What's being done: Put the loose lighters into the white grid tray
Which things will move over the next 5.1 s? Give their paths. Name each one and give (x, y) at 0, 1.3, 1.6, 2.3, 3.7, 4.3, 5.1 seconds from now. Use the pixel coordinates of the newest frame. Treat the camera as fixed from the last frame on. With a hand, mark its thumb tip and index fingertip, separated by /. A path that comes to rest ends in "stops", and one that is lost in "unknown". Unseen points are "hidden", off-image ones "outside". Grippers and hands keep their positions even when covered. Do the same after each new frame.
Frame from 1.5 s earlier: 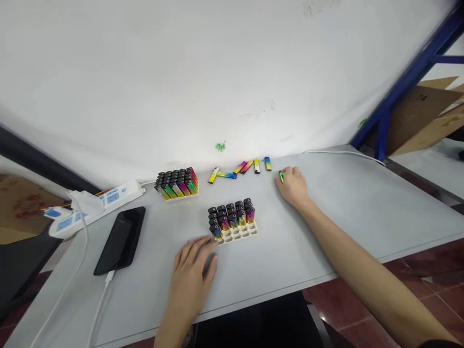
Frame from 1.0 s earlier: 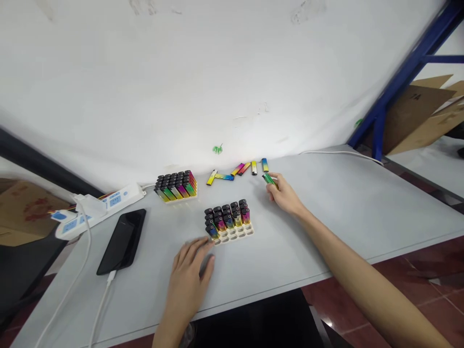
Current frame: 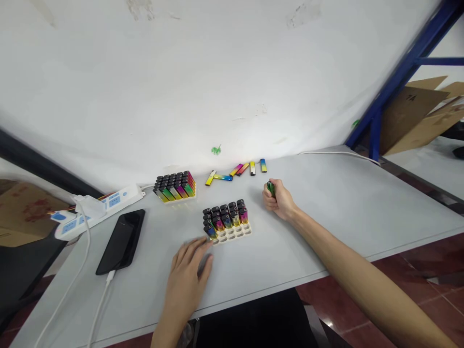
green and yellow lighter: (271, 189) (268, 210) (224, 230) (219, 229) stops
blue and yellow lighter: (263, 165) (263, 165) (263, 165) (263, 165) (270, 183) (272, 186) (275, 186)
right hand: (268, 181)/(273, 194) (262, 205)/(264, 206) (229, 231)/(231, 222) (256, 178)/(258, 180) (268, 180)/(266, 182) (271, 175)/(273, 190) (274, 176)/(275, 189)

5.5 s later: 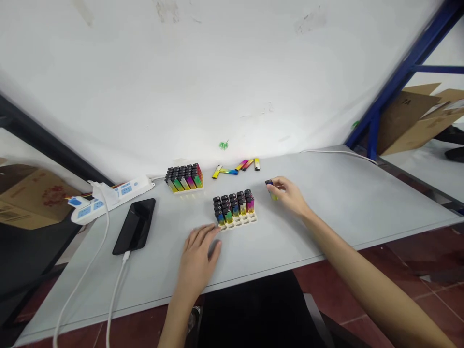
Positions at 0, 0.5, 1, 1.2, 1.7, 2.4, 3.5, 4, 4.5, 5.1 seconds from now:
blue and yellow lighter: (273, 189) (237, 214) stops
white and yellow lighter: (257, 163) (257, 163) (257, 163) (257, 163) (260, 171) (278, 180) (276, 178) (273, 179) (269, 181) (266, 185)
right hand: (269, 183)/(269, 187) (241, 215)/(239, 208) (240, 212)/(239, 203) (256, 179)/(255, 182) (259, 178)/(262, 173) (276, 165)/(274, 169) (277, 168)/(279, 185) (274, 168)/(268, 182) (266, 174)/(266, 180) (265, 181)/(266, 185)

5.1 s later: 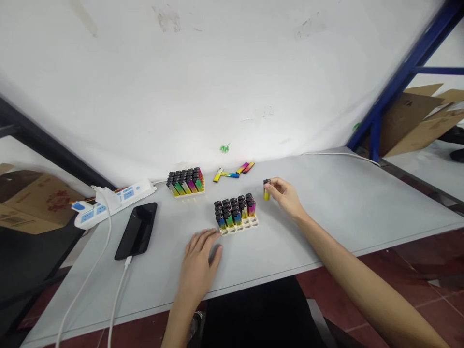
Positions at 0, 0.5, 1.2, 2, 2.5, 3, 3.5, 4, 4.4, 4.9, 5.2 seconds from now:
white and yellow lighter: (267, 189) (246, 217) stops
red and yellow lighter: (249, 168) (249, 168) (249, 168) (253, 179) (274, 183) (277, 185) (277, 184) (267, 192) (259, 209) (255, 212) (254, 213)
right hand: (266, 185)/(267, 189) (248, 220)/(247, 214) (250, 203)/(248, 200) (260, 181)/(257, 178) (273, 175)/(270, 187) (276, 176)/(279, 189) (276, 176)/(279, 190) (266, 190)/(264, 195) (261, 209)/(264, 205) (256, 211)/(261, 209) (257, 209)/(261, 217)

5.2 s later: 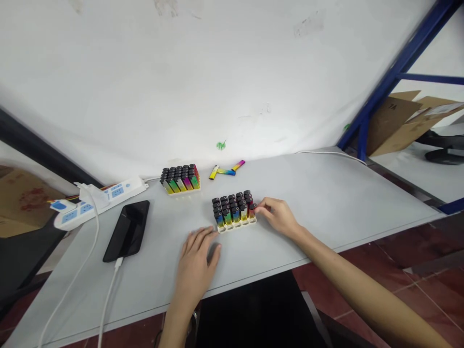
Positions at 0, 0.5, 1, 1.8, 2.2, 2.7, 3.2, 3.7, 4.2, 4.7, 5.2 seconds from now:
blue and yellow lighter: (227, 172) (227, 172) (266, 185) (282, 186) (282, 185) (275, 189) (263, 204) (223, 224) stops
purple and yellow lighter: (238, 165) (238, 165) (238, 165) (238, 165) (238, 165) (238, 165) (238, 165) (238, 165) (238, 165) (249, 175) (266, 181)
right hand: (255, 206)/(259, 214) (235, 180)/(234, 171) (266, 174)/(267, 178) (282, 176)/(281, 189) (281, 176)/(281, 189) (276, 178)/(269, 186) (266, 202)/(268, 197) (223, 226)/(223, 219) (236, 165)/(236, 166) (251, 179)/(247, 171) (264, 175)/(257, 179)

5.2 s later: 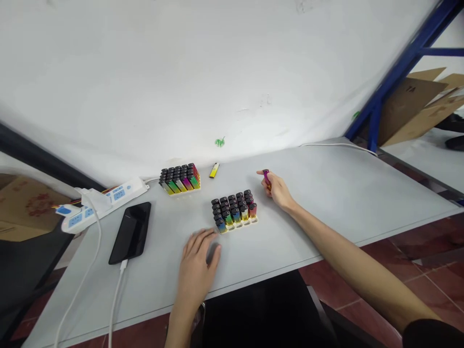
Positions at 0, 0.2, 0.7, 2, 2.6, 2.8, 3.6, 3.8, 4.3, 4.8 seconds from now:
purple and yellow lighter: (267, 179) (265, 178) (274, 179) (263, 180) (231, 223) stops
white and yellow lighter: (214, 170) (214, 170) (214, 170) (214, 170) (214, 170) (214, 170) (214, 170) (214, 170) (249, 177) (269, 185)
right hand: (265, 172)/(258, 176) (261, 176)/(261, 176) (272, 169)/(275, 183) (266, 178)/(266, 178) (232, 228)/(230, 222) (232, 227)/(230, 223) (225, 175)/(225, 177) (217, 174)/(214, 172) (250, 183)/(246, 178) (267, 177)/(262, 181)

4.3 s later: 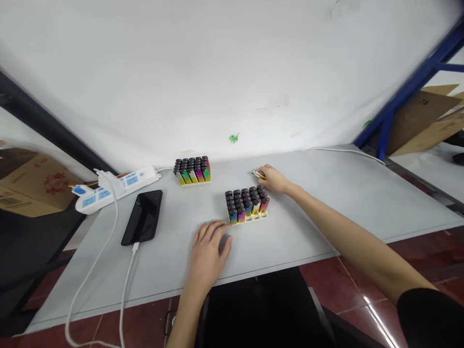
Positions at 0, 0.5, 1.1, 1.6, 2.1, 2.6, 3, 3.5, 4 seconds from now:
white and yellow lighter: (259, 174) (280, 182) (289, 179) (289, 179) (289, 181) (282, 199) (254, 211) stops
right hand: (260, 180)/(256, 175) (280, 174)/(274, 178) (289, 169)/(292, 184) (290, 169)/(290, 185) (288, 170)/(288, 184) (278, 191)/(282, 196) (257, 214)/(257, 205) stops

